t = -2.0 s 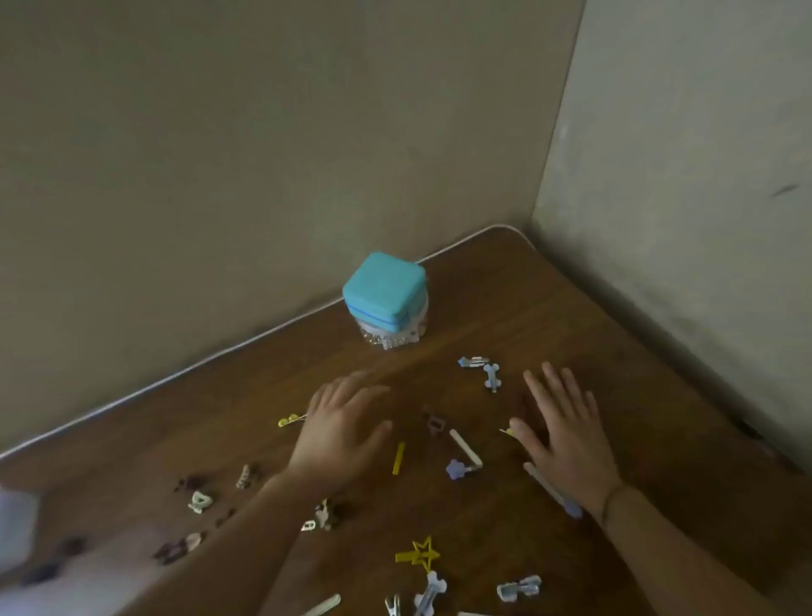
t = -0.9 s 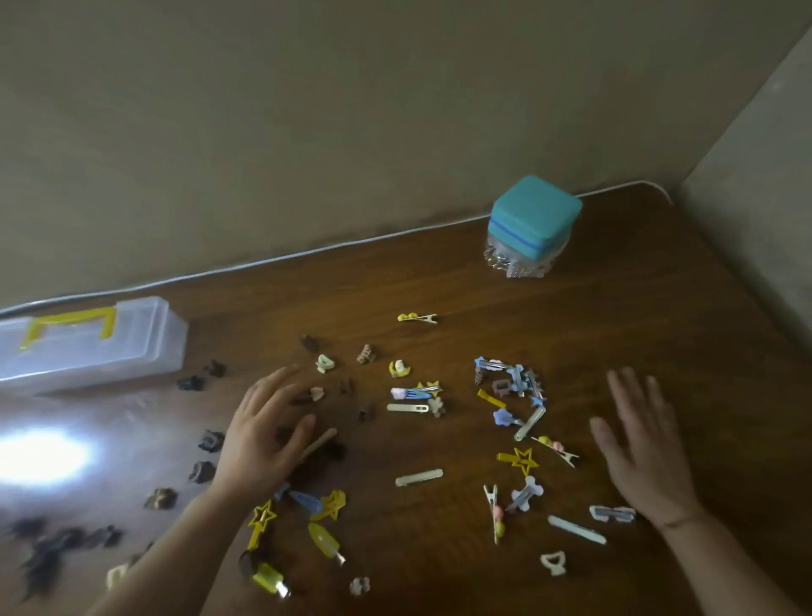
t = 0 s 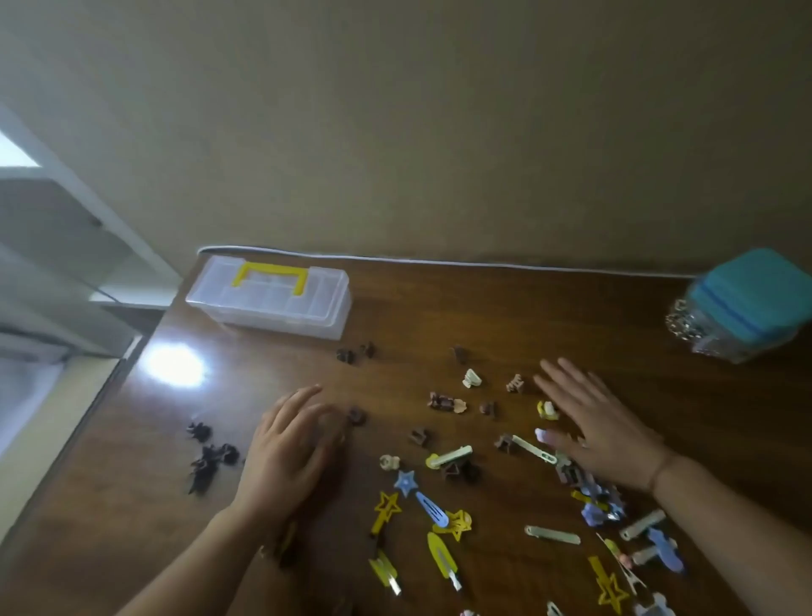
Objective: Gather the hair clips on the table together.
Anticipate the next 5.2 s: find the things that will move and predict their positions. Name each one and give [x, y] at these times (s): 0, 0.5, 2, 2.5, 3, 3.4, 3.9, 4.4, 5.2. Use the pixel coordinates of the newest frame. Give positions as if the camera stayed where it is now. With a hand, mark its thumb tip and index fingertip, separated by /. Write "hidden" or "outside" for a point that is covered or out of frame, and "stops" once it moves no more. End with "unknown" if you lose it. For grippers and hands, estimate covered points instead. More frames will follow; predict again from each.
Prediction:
pile of assorted hair clips: [469, 483] [442, 473] [497, 491] [490, 518] [476, 530] [467, 559] [462, 561] [471, 580] [474, 529]
blue snap hair clip: [433, 509] [433, 509] [436, 508] [448, 503] [448, 503] hidden hidden hidden hidden
left hand: [329, 435]/[334, 410] [237, 455]/[216, 410] [446, 537]/[429, 457] [487, 365]/[471, 328] [417, 385]/[414, 354] [461, 502]/[460, 441] outside/[404, 528] [453, 426]/[439, 377] [179, 280]/[169, 276]
right hand: [542, 429]/[532, 373] [506, 417]/[503, 368] [536, 545]/[559, 490] [598, 425]/[615, 390] [529, 378]/[526, 346] [475, 531]/[472, 449] [487, 590]/[519, 515] [433, 447]/[431, 385] [329, 305]/[360, 280]

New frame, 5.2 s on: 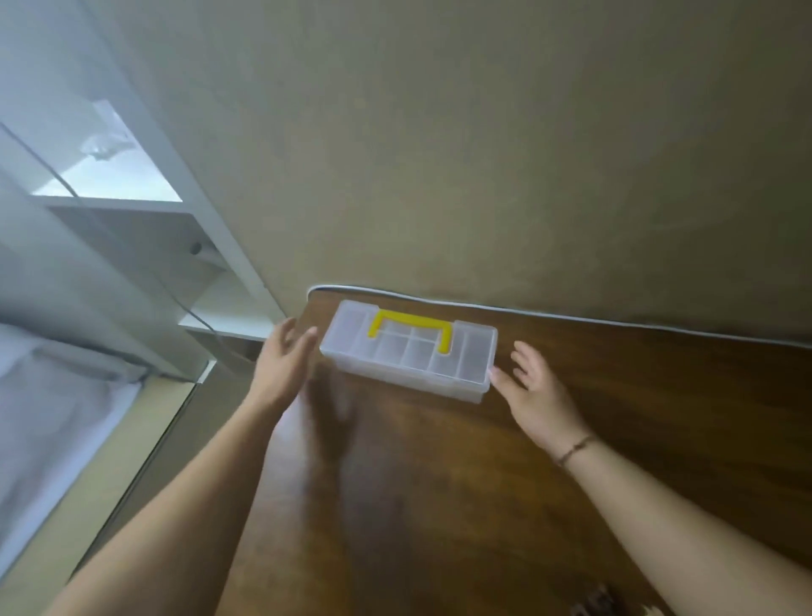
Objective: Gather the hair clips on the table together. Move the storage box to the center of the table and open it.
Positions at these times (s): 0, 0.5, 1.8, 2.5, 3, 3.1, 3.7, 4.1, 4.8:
clear storage box with yellow handle: [409, 349] [588, 423] [723, 572] [724, 579] [733, 578] [736, 581] [722, 574] [723, 580] [736, 589]
left hand: [314, 329]/[294, 321] [512, 457]/[483, 401] [634, 592]/[604, 486] [623, 578]/[601, 477] [625, 583]/[599, 474] [626, 586]/[599, 474] [622, 580]/[596, 473] [624, 579]/[601, 478] [629, 596]/[604, 483]
right hand: [485, 370]/[509, 339] [660, 468]/[684, 408] outside outside/[719, 550] [650, 574]/[671, 522] [650, 577]/[671, 524] outside outside outside

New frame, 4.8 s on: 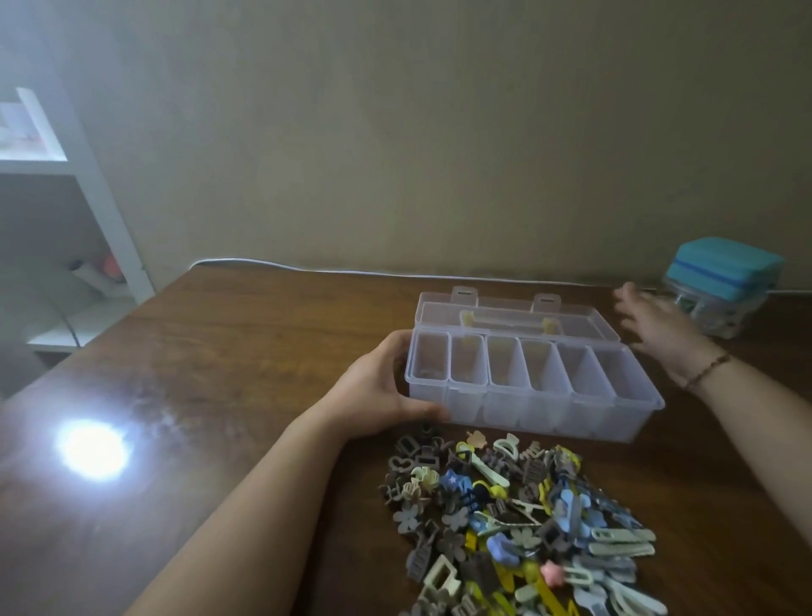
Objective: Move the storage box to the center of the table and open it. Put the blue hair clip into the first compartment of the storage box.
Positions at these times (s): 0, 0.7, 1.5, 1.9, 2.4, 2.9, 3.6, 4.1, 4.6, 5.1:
clear storage box with yellow handle: [527, 378] [542, 406] [554, 406] [534, 412] [546, 410] [556, 407] [538, 413] [528, 416] [533, 416] [556, 407]
pale alligator hair clip: [622, 535] [622, 535] [541, 434] [499, 383] [452, 415] [452, 415] [452, 415] [452, 415] hidden hidden
pale blue-green alligator hair clip: [622, 550] [622, 550] [622, 550] [622, 550] [622, 550] [622, 550] [501, 392] [475, 360] [444, 412] [444, 412]
left hand: [448, 414]/[428, 333] [463, 449]/[431, 365] [471, 450]/[446, 363] [467, 455]/[448, 364] [466, 456]/[447, 365] [462, 458]/[450, 367] [461, 450]/[441, 358] [462, 448]/[444, 359] [465, 450]/[446, 363] [445, 395]/[450, 371]
right hand: [622, 278]/[606, 292] [681, 461]/[649, 414] unknown

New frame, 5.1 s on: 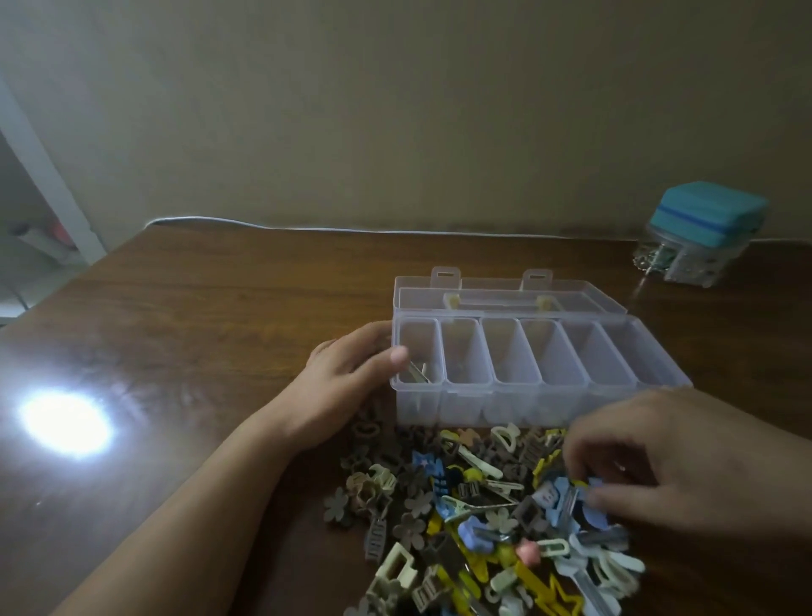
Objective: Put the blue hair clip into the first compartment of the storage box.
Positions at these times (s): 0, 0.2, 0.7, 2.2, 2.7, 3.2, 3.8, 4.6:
blue hair clip with metal clasp: [566, 508] [566, 505] [555, 457] [418, 371] [418, 371] [418, 371] hidden hidden
blue hair clip with white charm: hidden hidden [552, 493] [552, 493] [552, 493] [550, 471] [414, 372] [414, 372]
left hand: [412, 352]/[421, 327] [387, 324]/[391, 312] [428, 366]/[412, 372] [377, 308]/[403, 302] [384, 313]/[404, 303] [382, 312]/[401, 299] stops
right hand: [575, 511]/[566, 483] [562, 527]/[548, 506] [566, 468]/[547, 462] [413, 329]/[407, 334] [554, 501]/[535, 489] [541, 486]/[531, 456] [410, 348]/[410, 348] [450, 493]/[460, 472]

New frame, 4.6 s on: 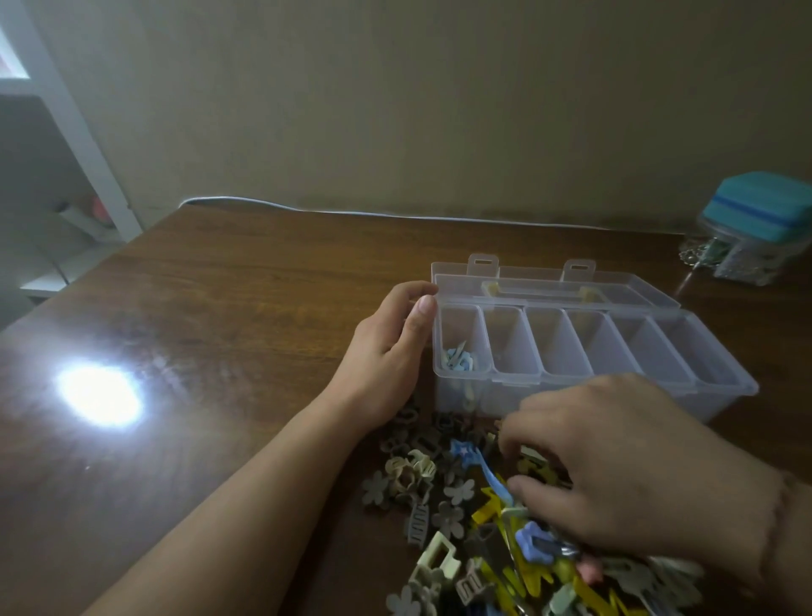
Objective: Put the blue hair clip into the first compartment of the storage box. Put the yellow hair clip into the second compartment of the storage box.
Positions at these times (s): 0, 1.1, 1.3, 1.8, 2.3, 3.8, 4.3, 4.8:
blue snap hair clip: [496, 484] [458, 360] [458, 360] [458, 360] [458, 360] hidden hidden hidden
blue star hair clip: [464, 452] [464, 452] [464, 452] [469, 477] [487, 490] [456, 361] [456, 361] hidden
yellow star hair clip: [490, 505] [490, 505] [490, 505] [490, 505] [490, 505] [497, 546] [521, 344] [458, 352]
right hand: [499, 483]/[505, 463] [474, 348]/[473, 362] [476, 453]/[467, 454] [443, 488]/[431, 423] [465, 519]/[446, 447] outside/[425, 549] [493, 371]/[499, 338] [462, 343]/[471, 343]

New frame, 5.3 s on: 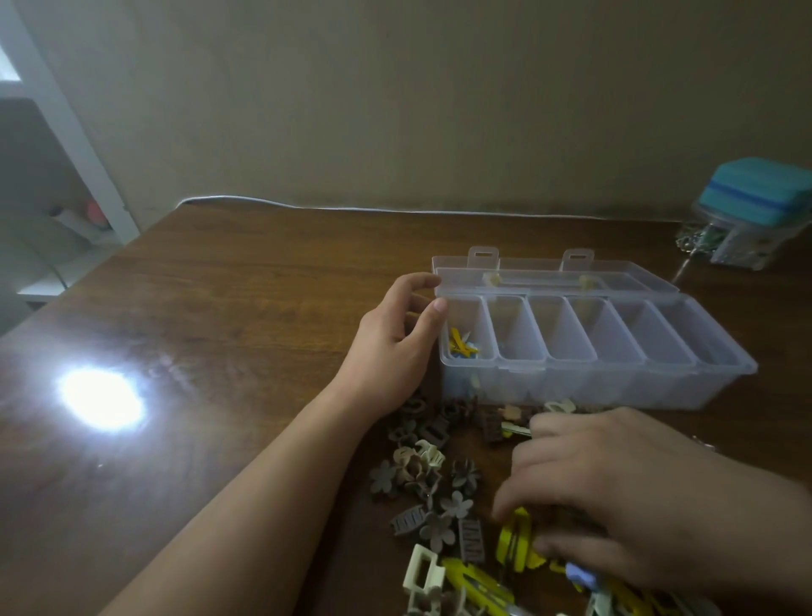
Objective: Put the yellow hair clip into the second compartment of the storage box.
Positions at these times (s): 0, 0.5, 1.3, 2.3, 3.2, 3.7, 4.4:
yellow oval hair clip: [514, 540] [488, 442] [462, 347] [462, 347] [462, 347] hidden hidden
yellow star snap hair clip: [538, 531] [538, 531] [538, 531] [462, 318] [461, 339] hidden hidden
yellow snap hair clip: [531, 530] [531, 530] [531, 530] [531, 530] [500, 451] [456, 342] [456, 342]

